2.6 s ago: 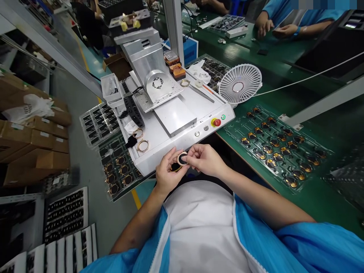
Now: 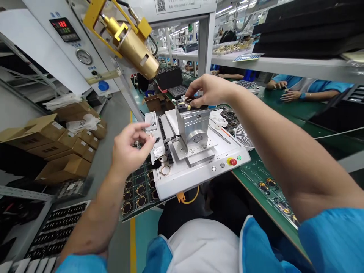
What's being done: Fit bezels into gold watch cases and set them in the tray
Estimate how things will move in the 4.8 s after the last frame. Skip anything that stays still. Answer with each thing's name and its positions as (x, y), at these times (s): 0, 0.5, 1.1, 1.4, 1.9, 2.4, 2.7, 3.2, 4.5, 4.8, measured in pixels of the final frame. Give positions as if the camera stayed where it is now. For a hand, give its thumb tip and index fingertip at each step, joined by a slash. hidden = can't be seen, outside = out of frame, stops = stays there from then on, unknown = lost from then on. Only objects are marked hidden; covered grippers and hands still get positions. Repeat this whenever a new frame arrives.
gold watch case: (190, 99) (237, 112) (247, 161) (243, 162) (239, 174) (221, 195) (214, 194) (209, 196) (203, 203) (217, 207)
gold watch case: (149, 137) hidden hidden hidden (207, 93) (207, 93) (207, 93) (207, 93) hidden hidden
black round bezel: hidden hidden hidden hidden hidden (287, 154) (272, 157) (276, 157) (207, 175) (217, 173)
left hand: (156, 138)/(152, 126) (203, 88)/(192, 94) (201, 111)/(199, 100) (206, 123)/(199, 100) (202, 176)/(203, 168) (218, 202)/(215, 187) (215, 198)/(210, 187) (210, 199)/(207, 190) (207, 214)/(199, 180) (219, 218)/(217, 187)
right hand: (189, 106)/(187, 98) (233, 123)/(236, 110) (245, 164)/(245, 161) (238, 165)/(240, 159) (236, 174)/(237, 158) (217, 213)/(217, 181) (263, 158)/(263, 156) (276, 161)/(274, 158) (212, 158)/(219, 159) (211, 179)/(208, 179)

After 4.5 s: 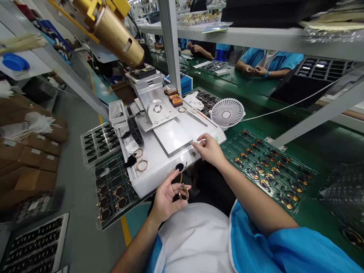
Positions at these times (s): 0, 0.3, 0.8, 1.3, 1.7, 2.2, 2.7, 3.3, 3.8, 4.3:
gold watch case: (184, 193) (197, 193) (196, 192) (185, 182) (185, 186) (186, 187) (185, 187) (179, 180) stops
black round bezel: (180, 168) (191, 162) (198, 165) (201, 173) (191, 182) (196, 181) (191, 182) (182, 181) (178, 180) (181, 178)
left hand: (188, 203)/(179, 170) (201, 202)/(197, 173) (198, 202)/(196, 175) (188, 191)/(183, 172) (189, 198)/(181, 178) (190, 198)/(180, 179) (190, 197)/(180, 180) (182, 188)/(177, 173) (187, 186)/(176, 168) (186, 185)/(176, 170)
right hand: (189, 145)/(197, 144) (189, 168)/(187, 167) (192, 171)/(193, 170) (193, 175)/(198, 176) (184, 188)/(194, 181) (185, 189)/(192, 180) (182, 189)/(191, 187) (189, 137)/(197, 141) (178, 180)/(188, 181) (180, 178)/(186, 179)

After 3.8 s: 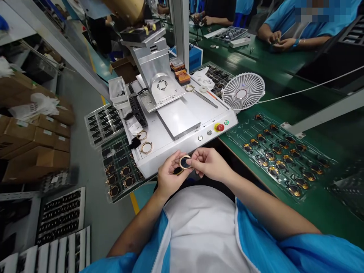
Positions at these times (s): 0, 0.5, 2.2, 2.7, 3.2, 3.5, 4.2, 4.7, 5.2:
gold watch case: hidden (146, 33) (146, 33) (151, 27) outside (247, 105) (224, 140) (205, 159) (202, 164)
gold watch case: hidden hidden (104, 167) (109, 111) (143, 58) (158, 35) outside stops
black round bezel: hidden hidden hidden hidden hidden hidden hidden (281, 108) (265, 123)
left hand: (192, 169)/(180, 150) (191, 168)/(181, 152) (110, 169)/(107, 164) (122, 119)/(117, 99) (164, 28)/(165, 26) (155, 35)/(159, 42) (182, 145)/(178, 131) (202, 162)/(200, 152) (204, 167)/(198, 157)
right hand: (184, 163)/(193, 164) (185, 161)/(192, 162) (235, 172)/(234, 167) (160, 48)/(156, 35) (186, 32)/(192, 9) (243, 111)/(241, 104) (220, 143)/(220, 123) (201, 176)/(203, 151) (250, 113)/(255, 110)

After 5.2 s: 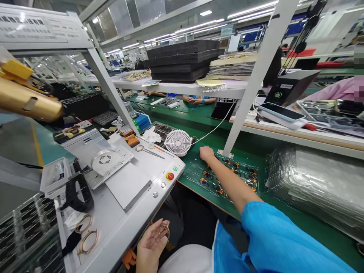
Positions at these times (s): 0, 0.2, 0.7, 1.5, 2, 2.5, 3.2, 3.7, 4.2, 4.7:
gold watch case: (163, 231) (159, 232) (173, 231) (154, 247) (167, 244) (168, 245) (154, 243) (153, 244) (157, 238) (146, 233)
black round bezel: (194, 169) (189, 178) (173, 210) (129, 226) (145, 221) (151, 222) (139, 246) (141, 243) (143, 242) (126, 247)
left hand: (165, 234)/(160, 220) (161, 236)/(157, 224) (168, 245)/(169, 211) (154, 262)/(140, 223) (171, 264)/(156, 225) (169, 260)/(158, 224) (156, 262)/(145, 234) (157, 261)/(142, 237) (161, 254)/(148, 233) (145, 247)/(136, 227)
right hand: (195, 154)/(198, 150) (196, 153)/(199, 149) (180, 205)/(177, 207) (147, 201)/(154, 198) (152, 216)/(155, 215) (155, 219)/(162, 218) (148, 246)/(156, 231) (147, 247)/(155, 229) (141, 250)/(159, 238) (148, 179)/(154, 180)

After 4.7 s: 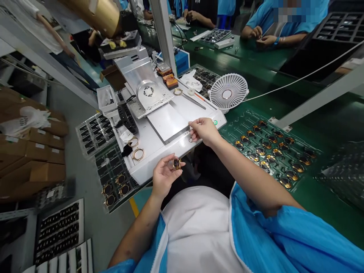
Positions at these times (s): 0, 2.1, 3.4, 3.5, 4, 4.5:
gold watch case: (126, 40) (126, 40) (220, 110) (219, 123) (222, 131) (218, 140)
gold watch case: hidden (95, 158) (130, 40) (132, 40) (129, 45) (134, 40)
left hand: (181, 171)/(173, 155) (111, 152)/(106, 148) (133, 59)/(140, 62) (138, 63)/(143, 63) (137, 54)/(139, 61) (154, 92)/(143, 54)
right hand: (185, 122)/(192, 125) (225, 121)/(227, 118) (220, 114)/(221, 106) (219, 124)/(220, 119) (222, 132)/(222, 126) (216, 140)/(216, 127)

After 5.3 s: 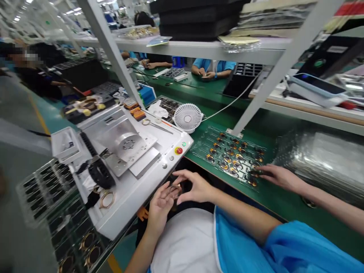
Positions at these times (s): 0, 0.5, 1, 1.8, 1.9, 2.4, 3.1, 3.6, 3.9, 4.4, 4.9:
gold watch case: (172, 188) (168, 195) (169, 200) (175, 207) (173, 210) (158, 214) (172, 213) (174, 211) (161, 205) (162, 208) (164, 208)
black round bezel: hidden hidden hidden (181, 189) (178, 190) (159, 187) (167, 185) (172, 185) (170, 199) (164, 206) (165, 207)
left hand: (172, 197)/(170, 184) (171, 199)/(166, 187) (171, 204)/(167, 194) (177, 210)/(175, 188) (173, 211)/(174, 192) (158, 227)/(155, 190) (181, 225)/(169, 194) (178, 221)/(169, 193) (164, 216)/(158, 196) (168, 219)/(157, 199) (169, 219)/(158, 199)
right hand: (178, 202)/(174, 172) (196, 151)/(197, 147) (214, 137)/(216, 132) (180, 189)/(179, 191) (178, 193)/(178, 195) (159, 152)/(162, 151) (163, 186)/(166, 183) (166, 188)/(173, 187) (165, 202)/(175, 198) (163, 211)/(168, 198) (162, 210)/(168, 197)

